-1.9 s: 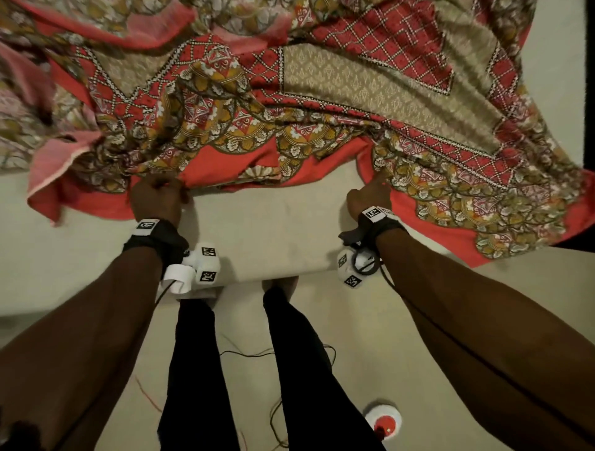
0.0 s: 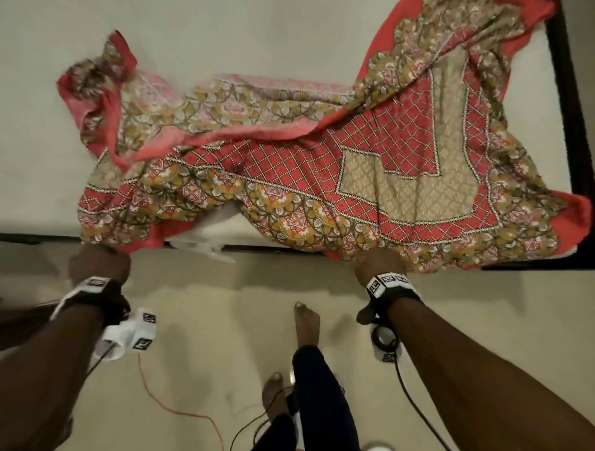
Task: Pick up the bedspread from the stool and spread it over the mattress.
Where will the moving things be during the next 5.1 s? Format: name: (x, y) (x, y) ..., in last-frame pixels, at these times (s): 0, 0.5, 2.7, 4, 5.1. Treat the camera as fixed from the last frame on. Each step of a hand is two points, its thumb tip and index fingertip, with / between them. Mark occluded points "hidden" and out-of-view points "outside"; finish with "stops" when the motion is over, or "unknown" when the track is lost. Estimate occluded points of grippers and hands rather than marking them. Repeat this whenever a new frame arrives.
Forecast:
red and beige patterned bedspread: (335, 163) (301, 136) (238, 73) (235, 51) (181, 39)
left hand: (123, 248)/(113, 260) (147, 184)/(149, 193) outside outside (74, 17)/(65, 38)
right hand: (359, 271)/(368, 273) (286, 181)/(293, 179) (243, 4)/(253, 2) outside outside

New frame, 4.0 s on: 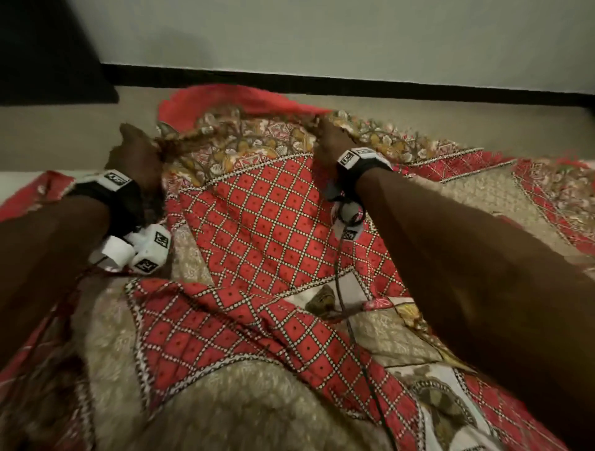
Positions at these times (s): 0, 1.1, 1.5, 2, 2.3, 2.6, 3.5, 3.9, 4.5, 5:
red and beige patterned bedspread: (307, 288) (244, 336) (184, 332) (114, 345) (96, 401) (52, 379) outside outside outside outside
left hand: (148, 141)/(121, 129) outside outside outside outside outside outside outside outside outside
right hand: (318, 147)/(321, 119) (1, 292)/(44, 263) outside outside outside outside outside outside outside outside

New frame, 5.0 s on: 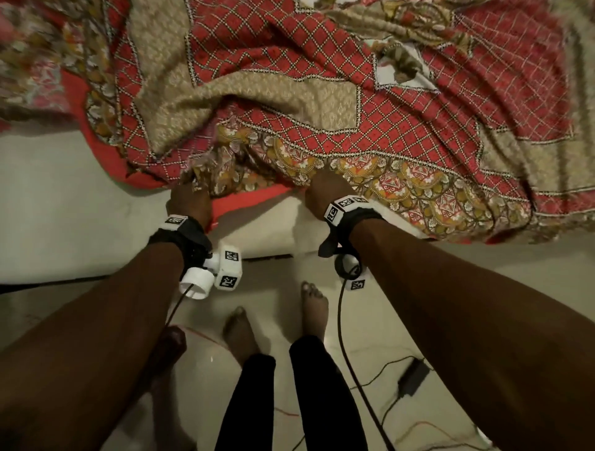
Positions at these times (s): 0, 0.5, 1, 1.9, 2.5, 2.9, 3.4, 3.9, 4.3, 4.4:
red and beige patterned bedspread: (363, 84) (354, 141) (349, 153) (203, 57) (145, 26) (159, 116) (139, 121) (125, 104) (127, 118) (128, 116)
left hand: (203, 187)/(197, 190) (142, 314)/(136, 321) (150, 327)/(132, 333) (68, 164)/(55, 162) (77, 131)/(93, 149) outside (13, 283)/(10, 302) (1, 184)/(3, 198) outside/(6, 251) outside/(15, 269)
right hand: (312, 190)/(317, 185) (298, 278)/(305, 281) (296, 301)/(301, 295) (51, 133)/(60, 110) (31, 100)/(44, 97) outside outside outside outside outside

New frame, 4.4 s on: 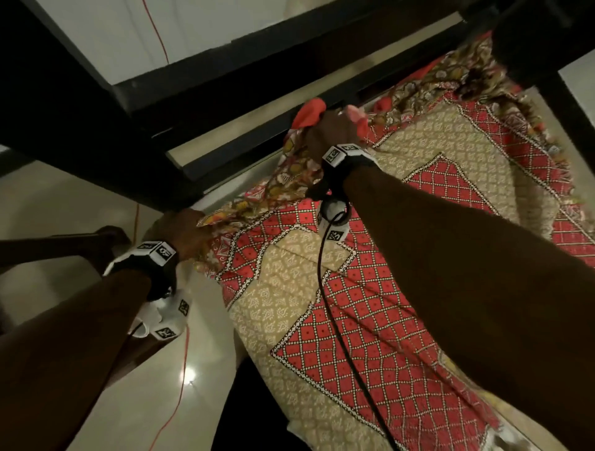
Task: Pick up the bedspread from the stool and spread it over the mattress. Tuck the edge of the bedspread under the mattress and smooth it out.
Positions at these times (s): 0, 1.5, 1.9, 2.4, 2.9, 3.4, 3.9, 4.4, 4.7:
red and beige patterned bedspread: (409, 298) (440, 302) stops
left hand: (231, 222)/(208, 234) (468, 389)/(489, 360) outside outside outside outside outside outside outside
right hand: (312, 129)/(316, 130) outside outside outside outside outside outside outside outside

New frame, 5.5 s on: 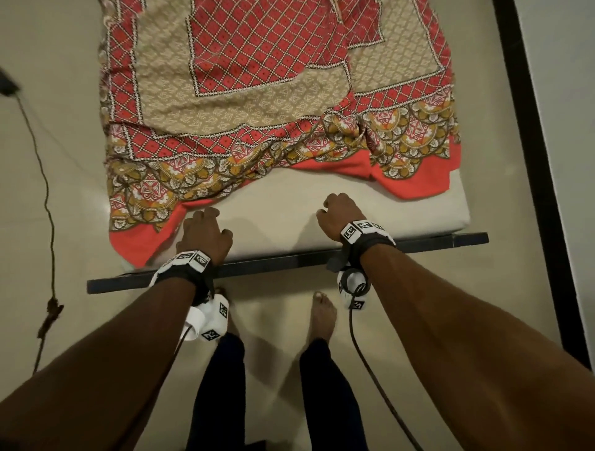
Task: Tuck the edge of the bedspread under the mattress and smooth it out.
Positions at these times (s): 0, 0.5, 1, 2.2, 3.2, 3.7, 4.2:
red and beige patterned bedspread: (274, 84) (278, 91) (279, 98) (271, 133) (284, 127) (271, 127) (266, 122)
left hand: (227, 230)/(217, 214) (267, 171)/(279, 182) (234, 157)/(238, 170) (235, 271)/(230, 273) (143, 236)/(138, 236) unknown
right hand: (321, 208)/(328, 203) (298, 157)/(300, 161) (311, 147)/(306, 150) (311, 255)/(313, 261) (151, 242)/(164, 212) (120, 272)/(126, 270) (91, 283)/(101, 282)

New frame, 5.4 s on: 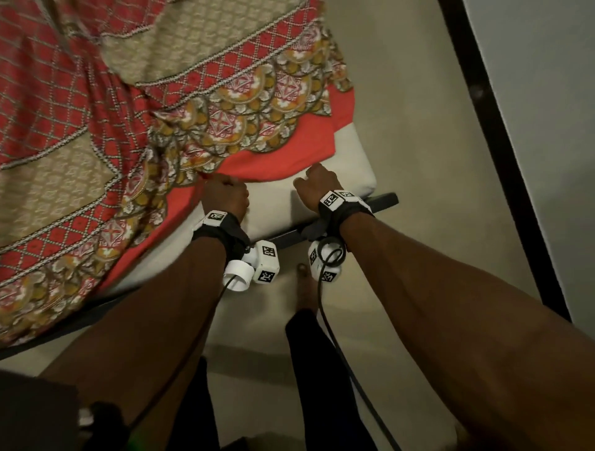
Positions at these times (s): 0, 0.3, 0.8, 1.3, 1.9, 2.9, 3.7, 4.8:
red and beige patterned bedspread: (121, 112) (171, 92) (176, 90) (161, 103) (206, 130) (152, 139) (132, 148) (125, 97)
left hand: (251, 179)/(259, 186) (286, 162)/(281, 169) (289, 156)/(283, 150) (293, 148)/(282, 141) (367, 213)/(359, 204) (201, 252)/(200, 238) (198, 300)/(173, 309) (296, 207)/(285, 190)
right hand: (309, 175)/(317, 174) (320, 145)/(321, 162) (313, 147)/(314, 123) (314, 139)/(312, 135) (371, 213)/(385, 202) (275, 238)/(262, 220) (227, 267)/(251, 254) (346, 185)/(350, 182)

